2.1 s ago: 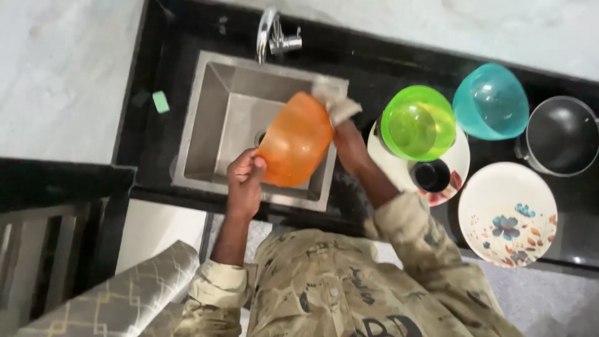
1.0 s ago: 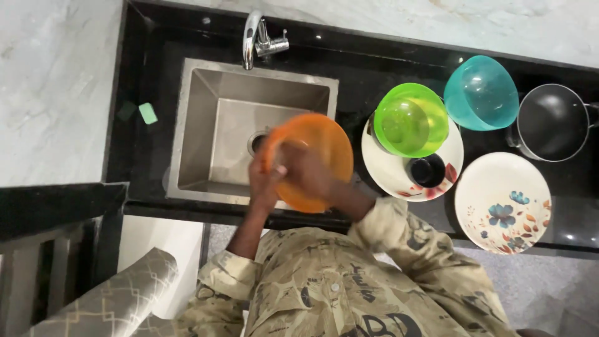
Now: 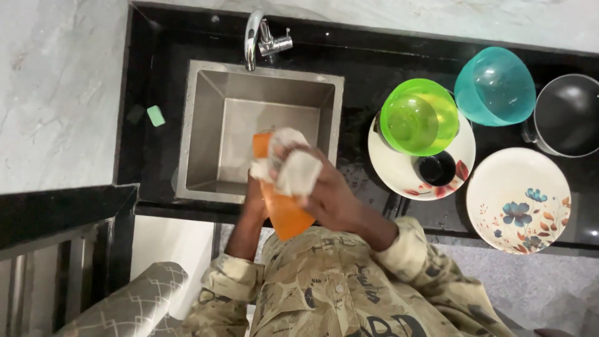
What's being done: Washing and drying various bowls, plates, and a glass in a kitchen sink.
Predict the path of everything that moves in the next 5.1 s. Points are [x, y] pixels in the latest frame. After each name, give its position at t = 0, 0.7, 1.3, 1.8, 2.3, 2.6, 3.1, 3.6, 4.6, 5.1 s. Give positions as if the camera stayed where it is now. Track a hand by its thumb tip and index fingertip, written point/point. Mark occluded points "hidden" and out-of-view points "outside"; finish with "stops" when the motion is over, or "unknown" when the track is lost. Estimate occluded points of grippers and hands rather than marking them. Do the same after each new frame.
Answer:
orange plastic bowl: [284, 195] [258, 170] [293, 137] [306, 138] [292, 176] [260, 166] [277, 163] [288, 195] [340, 153] [364, 158]
off-white dish cloth: [294, 164] [298, 131] [274, 162] [292, 127] [302, 135] [298, 147] [288, 130] [281, 176] [345, 204] [370, 198]
left hand: [273, 161]/[282, 152] [252, 156]/[258, 140] [255, 144]/[246, 125] [262, 144]/[255, 124] [261, 145]/[270, 139] [270, 150]/[283, 142] [258, 155]/[262, 145] [262, 166]/[265, 161] [305, 168]/[293, 155] [338, 157]/[329, 145]
right hand: [304, 181]/[290, 163] [306, 152]/[294, 157] [293, 176]/[272, 158] [309, 147]/[300, 130] [330, 151]/[305, 139] [310, 148]/[285, 138] [302, 165]/[284, 130] [280, 180]/[260, 161] [352, 213]/[337, 189] [398, 213]/[375, 202]

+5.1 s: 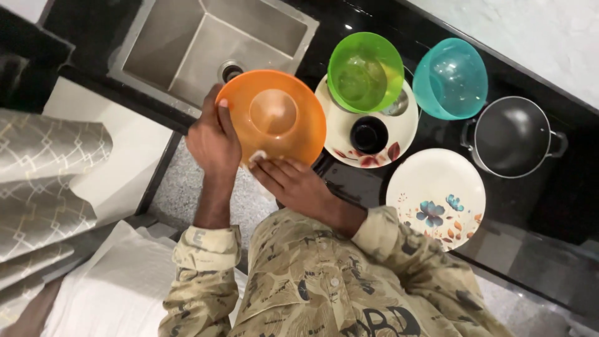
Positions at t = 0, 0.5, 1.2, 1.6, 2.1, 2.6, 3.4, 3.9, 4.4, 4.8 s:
orange plastic bowl: [271, 120] [392, 154] [456, 188] [435, 184] stops
off-white dish cloth: [258, 158] [404, 214] [443, 227] [451, 214] [435, 164] [407, 138] [274, 64] [318, 101] [272, 67] [242, 40]
lime green plastic bowl: [365, 73] [365, 73] [365, 73] [365, 73] [331, 43] outside [236, 54] [238, 76] [219, 99] [233, 75]
left hand: [223, 99]/[220, 86] [320, 157]/[325, 149] [397, 201]/[385, 190] [326, 110]/[305, 105] [304, 77]/[297, 65] outside [205, 65]/[199, 44] [221, 81]/[229, 76] [245, 80]/[241, 64] [205, 74]/[203, 64]
right hand: [282, 181]/[261, 163] [400, 209]/[393, 199] [451, 227]/[447, 217] [440, 209]/[447, 206] [433, 160]/[436, 154] [411, 132]/[411, 129] [277, 88]/[262, 65] [306, 111]/[298, 82] [267, 100]/[266, 79] [253, 52]/[233, 20]

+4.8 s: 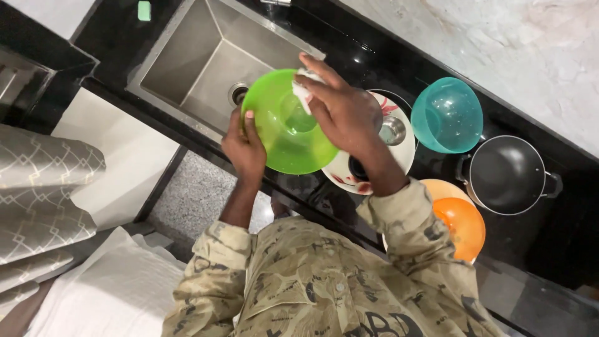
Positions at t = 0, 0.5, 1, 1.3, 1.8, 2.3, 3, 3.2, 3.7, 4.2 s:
off-white dish cloth: [305, 90] [303, 121] [288, 159] [366, 132] [319, 136] [341, 115] [325, 115] [357, 97] [335, 126] [324, 95]
lime green plastic bowl: [292, 122] [304, 122] [294, 115] [287, 115] [274, 126] [283, 105] [311, 129] [313, 124] [302, 118] [301, 123]
left hand: [253, 112]/[251, 101] [263, 111]/[260, 92] [249, 102]/[250, 90] [273, 109]/[275, 98] [275, 112]/[276, 103] [258, 105]/[259, 99] [276, 125]/[268, 103] [279, 128]/[275, 101] [267, 126]/[256, 99] [264, 118]/[260, 105]
right hand: [313, 101]/[300, 72] [295, 139]/[295, 106] [307, 160]/[297, 153] [355, 127]/[359, 97] [296, 130]/[309, 74] [277, 131]/[300, 66] [349, 96]/[350, 80] [362, 95]/[355, 72] [347, 119]/[347, 112] [322, 109]/[320, 85]

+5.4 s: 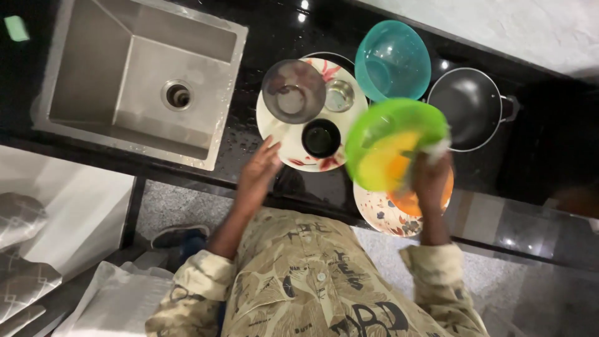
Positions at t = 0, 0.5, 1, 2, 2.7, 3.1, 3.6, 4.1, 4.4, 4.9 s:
off-white dish cloth: [433, 153] [480, 166] [370, 100] [316, 116] [294, 107] [329, 134] [328, 122] [293, 97] [360, 108] [273, 81]
lime green plastic bowl: [395, 145] [384, 185] stops
teal plastic bowl: [392, 62] [392, 62] [375, 58] [295, 102] [285, 108] [276, 124] [258, 134] [264, 155] [249, 135] [265, 161]
left hand: [276, 160]/[268, 135] [252, 153]/[255, 144] [236, 147]/[244, 137] [263, 116]/[250, 81] [241, 121]/[245, 102] [237, 104]/[247, 95] [238, 106]/[245, 104] [243, 114]/[246, 108] [241, 109]/[245, 102] [246, 117]/[253, 113]
right hand: [424, 151]/[428, 145] [454, 167]/[468, 173] [368, 109]/[370, 100] [307, 134]/[299, 123] [315, 104]/[305, 88] [364, 100]/[362, 91] [305, 129]/[296, 113] [268, 105]/[255, 88] [324, 106]/[334, 80] [257, 100]/[247, 69]

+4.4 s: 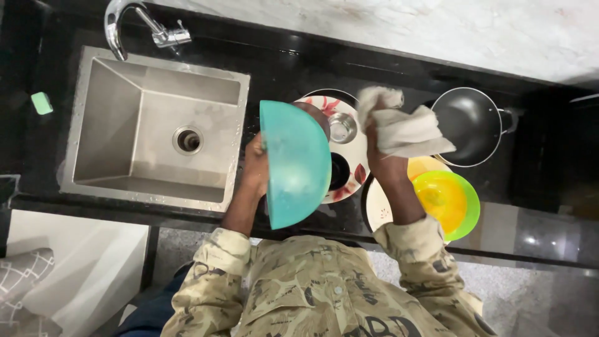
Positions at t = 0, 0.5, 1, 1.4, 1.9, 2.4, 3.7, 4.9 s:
off-white dish cloth: [404, 126] [324, 112] [353, 152] [303, 115] [286, 116] [288, 158] [319, 147] [302, 125]
teal plastic bowl: [294, 163] [310, 187] [279, 119] [320, 136] [322, 128] [307, 128] [275, 116] [253, 124]
left hand: [283, 139]/[284, 132] [287, 146]/[291, 141] [246, 123]/[244, 112] [269, 130]/[268, 113] [264, 127]/[260, 103] [254, 127]/[249, 104] [219, 128]/[224, 111] [248, 132]/[272, 119]
right hand: [367, 128]/[375, 103] [313, 133]/[295, 104] [342, 167]/[343, 146] [319, 136]/[327, 101] [303, 142]/[289, 119] [298, 157]/[283, 145] [339, 162]/[324, 147] [287, 128]/[283, 80]

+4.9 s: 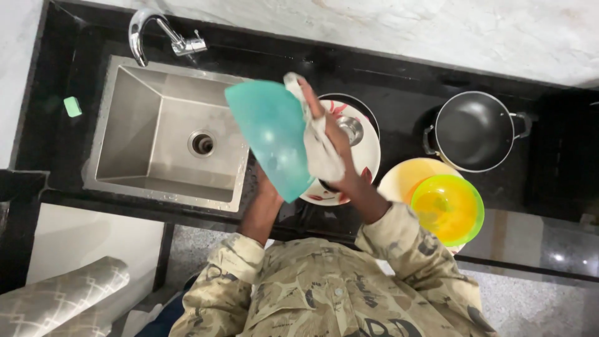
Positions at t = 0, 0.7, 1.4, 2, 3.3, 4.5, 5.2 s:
off-white dish cloth: [318, 139] [305, 134] [370, 216] [480, 255] [392, 175] [332, 170] [328, 179]
teal plastic bowl: [271, 138] [283, 170] [305, 121] [490, 203] [502, 213] stops
translucent grey bowl: hidden hidden hidden [356, 135] [304, 139] [328, 177] [344, 180]
left hand: [266, 145]/[289, 133] [269, 155]/[273, 148] [251, 140]/[239, 123] [375, 197]/[367, 167] [300, 152]/[301, 153] [305, 178]/[303, 148] [319, 179]/[314, 148]
right hand: [304, 141]/[302, 97] [289, 135]/[273, 101] [366, 194]/[369, 166] [498, 244]/[499, 231] [397, 178]/[404, 157] [332, 174]/[339, 152] [333, 180]/[325, 172]

